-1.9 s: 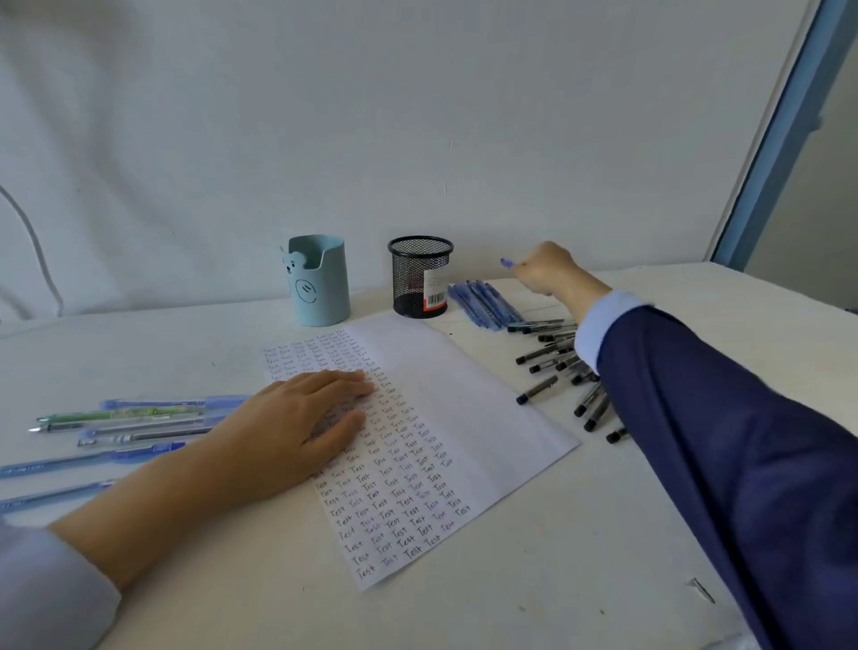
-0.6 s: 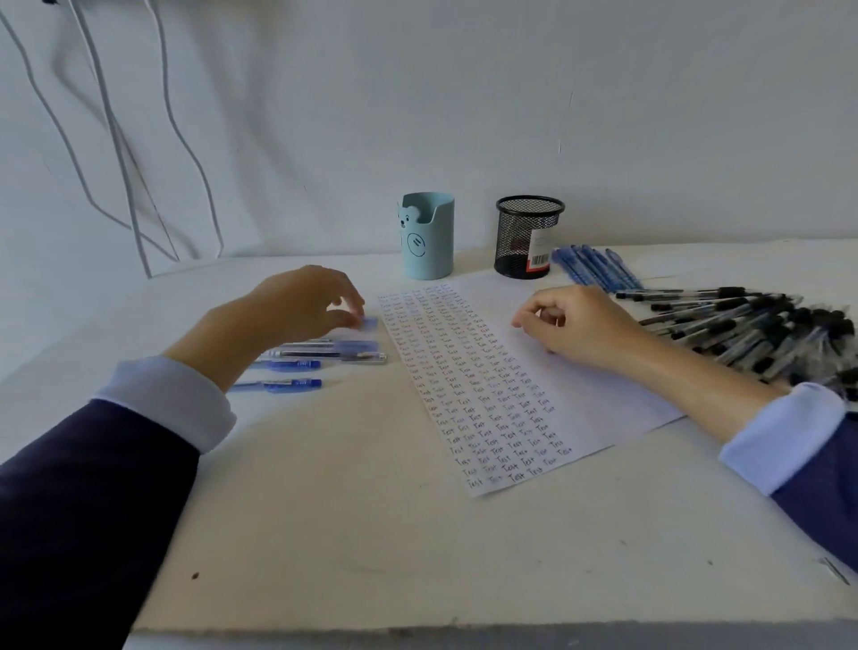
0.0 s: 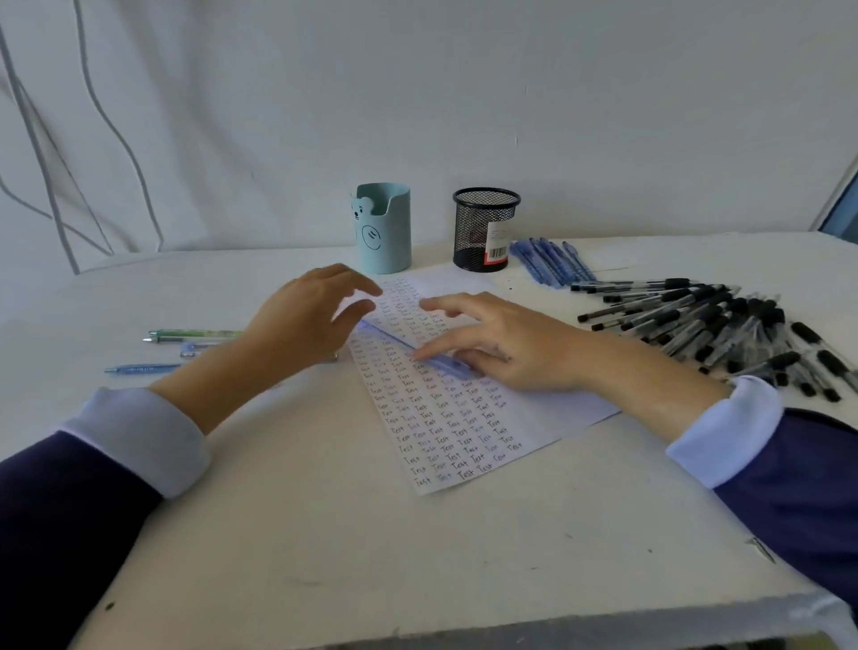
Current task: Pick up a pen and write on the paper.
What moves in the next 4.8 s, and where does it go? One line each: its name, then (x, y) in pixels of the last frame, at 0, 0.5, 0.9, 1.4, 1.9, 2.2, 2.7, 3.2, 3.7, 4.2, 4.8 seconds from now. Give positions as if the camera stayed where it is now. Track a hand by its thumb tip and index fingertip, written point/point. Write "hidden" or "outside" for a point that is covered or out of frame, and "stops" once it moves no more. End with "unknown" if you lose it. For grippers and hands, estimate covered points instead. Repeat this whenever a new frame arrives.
blue ballpoint pen: (413, 347) (437, 360) (510, 284) (582, 325) (558, 333) (559, 334) (559, 333) (560, 329) (563, 326) (513, 357) (451, 330)
translucent blue pen cap: (456, 369) (417, 364) (411, 360) stops
left hand: (371, 301)/(379, 291) (380, 326)/(381, 309) (382, 328)/(385, 312) (396, 337)/(412, 315) (396, 339)/(413, 314) (397, 339)/(414, 315) (397, 338)/(414, 315) (399, 340)/(414, 315) (398, 338)/(413, 315) (399, 339)/(416, 314) (377, 320)/(390, 299)
right hand: (459, 354)/(414, 356) (429, 358)/(409, 350) (517, 298)/(482, 276) (514, 317)/(504, 324) (484, 372)/(531, 387) (484, 371)/(535, 386) (490, 373)/(541, 384) (492, 371)/(540, 382) (490, 365)/(538, 380) (505, 306)/(477, 309) (453, 329)/(436, 330)

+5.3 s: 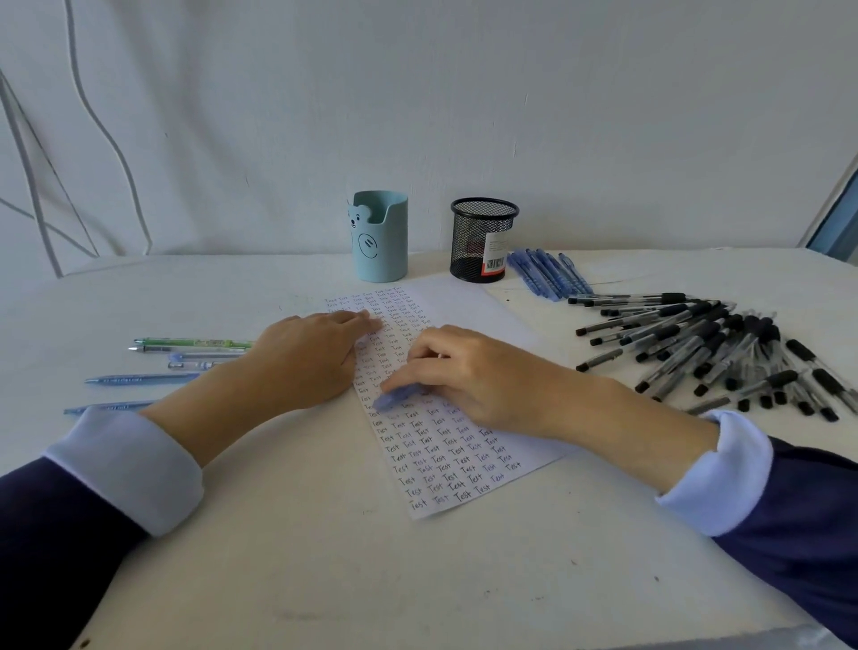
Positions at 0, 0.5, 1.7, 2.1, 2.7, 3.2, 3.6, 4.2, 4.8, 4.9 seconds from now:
blue ballpoint pen: (413, 390) (533, 300) hidden hidden hidden hidden hidden hidden hidden hidden
translucent blue pen cap: (393, 398) (525, 236) hidden hidden hidden hidden hidden hidden hidden hidden
clear pen with blue end: (205, 358) (205, 358) (205, 358) (228, 359) (377, 364) (415, 387) (464, 339) (513, 309) (587, 385) (576, 378)
translucent blue pen cap: hidden hidden (300, 357) (303, 354) (419, 372) (424, 406) (410, 359) (406, 366) stops
left hand: (360, 333)/(386, 306) (367, 329)/(389, 304) (338, 315)/(348, 307) (298, 352)/(305, 344) (417, 381)/(412, 368) (343, 306)/(349, 301) (379, 348)/(378, 329) (382, 341)/(395, 331) stops
right hand: (427, 375)/(387, 372) (537, 236)/(521, 257) (538, 250)/(542, 267) (468, 309)/(470, 318) (471, 319)/(462, 323) (424, 384)/(391, 385) (423, 352)/(409, 345) (504, 308)/(466, 297) (480, 381)/(488, 395) (476, 385)/(514, 416)

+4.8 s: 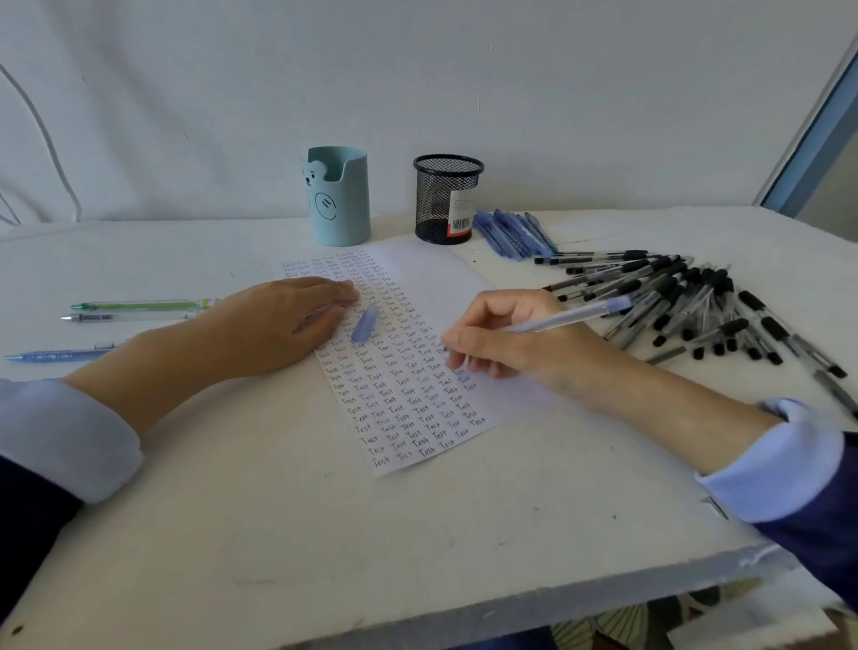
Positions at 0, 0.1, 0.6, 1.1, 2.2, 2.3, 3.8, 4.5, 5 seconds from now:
clear pen with blue end: (543, 323) (531, 314) (523, 310) (524, 307) (545, 290) (546, 302) (457, 323) (461, 373) (429, 335)
left hand: (342, 309)/(356, 295) (344, 308)/(357, 294) (345, 311)/(357, 293) (341, 312)/(358, 295) (338, 311)/(355, 292) (343, 310)/(357, 291) (339, 306)/(344, 273) stops
right hand: (444, 340)/(452, 353) (439, 344)/(479, 373) (451, 351)/(500, 371) (454, 350)/(503, 368) (455, 298)/(477, 334) (455, 308)/(458, 311) (459, 320)/(441, 323) (448, 377)/(426, 370) (416, 345)/(376, 293)

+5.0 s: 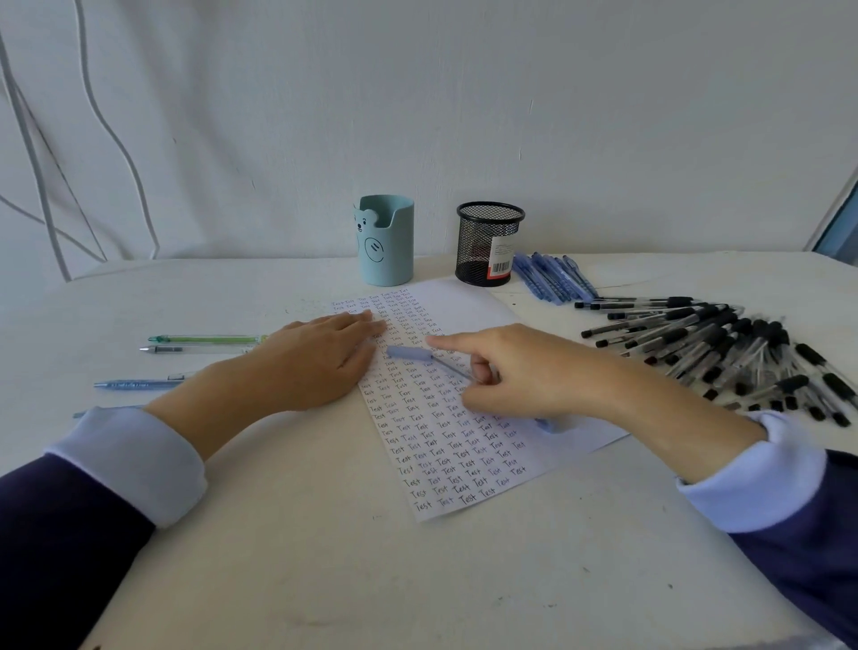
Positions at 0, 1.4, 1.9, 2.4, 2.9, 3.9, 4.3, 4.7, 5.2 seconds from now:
clear pen with blue end: (472, 379) (547, 288) (574, 272) hidden hidden hidden hidden hidden hidden
translucent blue pen cap: (409, 354) (560, 228) hidden hidden hidden hidden hidden hidden hidden
green pen: (210, 340) (210, 340) (210, 340) (215, 341) (220, 341) (451, 371) (467, 337) (520, 284) (578, 367)
left hand: (376, 342)/(389, 315) (370, 339)/(379, 313) (372, 332)/(383, 310) (331, 305)/(328, 297) (267, 332)/(271, 324) (414, 342)/(425, 309) (402, 339)/(398, 327) (421, 374)/(434, 354) (421, 371)/(434, 349)
right hand: (459, 388)/(421, 336) (555, 197)/(547, 258) (579, 262)/(583, 261) (481, 293)/(481, 303) (473, 328)/(468, 334) (466, 317)/(455, 323) (475, 343)/(438, 327) (490, 310)/(503, 316) (485, 394)/(552, 411)

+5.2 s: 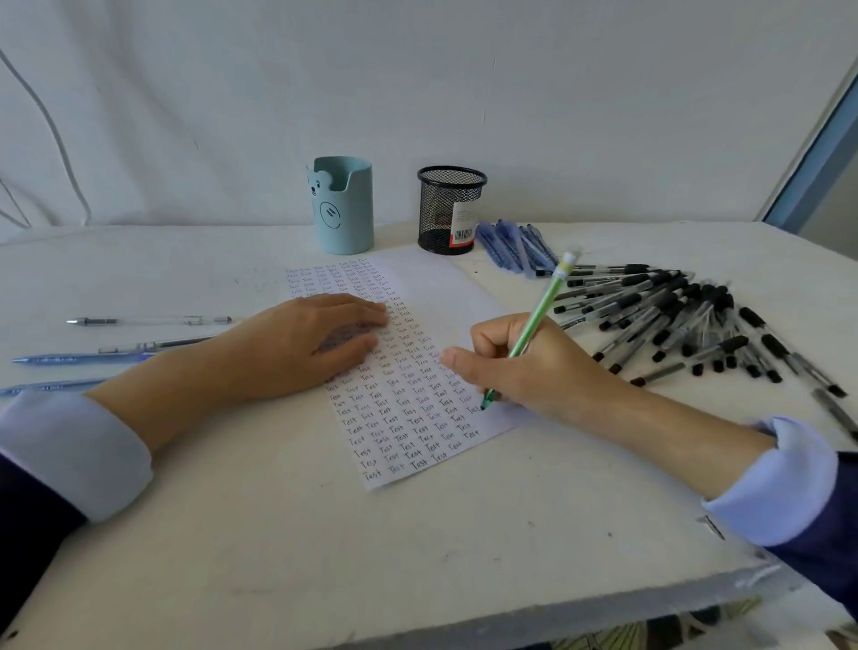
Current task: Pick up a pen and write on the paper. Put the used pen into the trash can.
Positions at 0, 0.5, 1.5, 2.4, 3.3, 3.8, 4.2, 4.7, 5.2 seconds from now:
green pen: (530, 330) (521, 334) (521, 333) (561, 317) outside outside outside hidden hidden
left hand: (376, 339)/(392, 317) (376, 338)/(394, 315) (375, 338)/(392, 316) (408, 367)/(424, 341) outside outside outside outside outside
right hand: (440, 359)/(505, 374) (451, 376)/(501, 384) (457, 379)/(506, 379) (482, 328)/(504, 357) outside outside outside outside outside

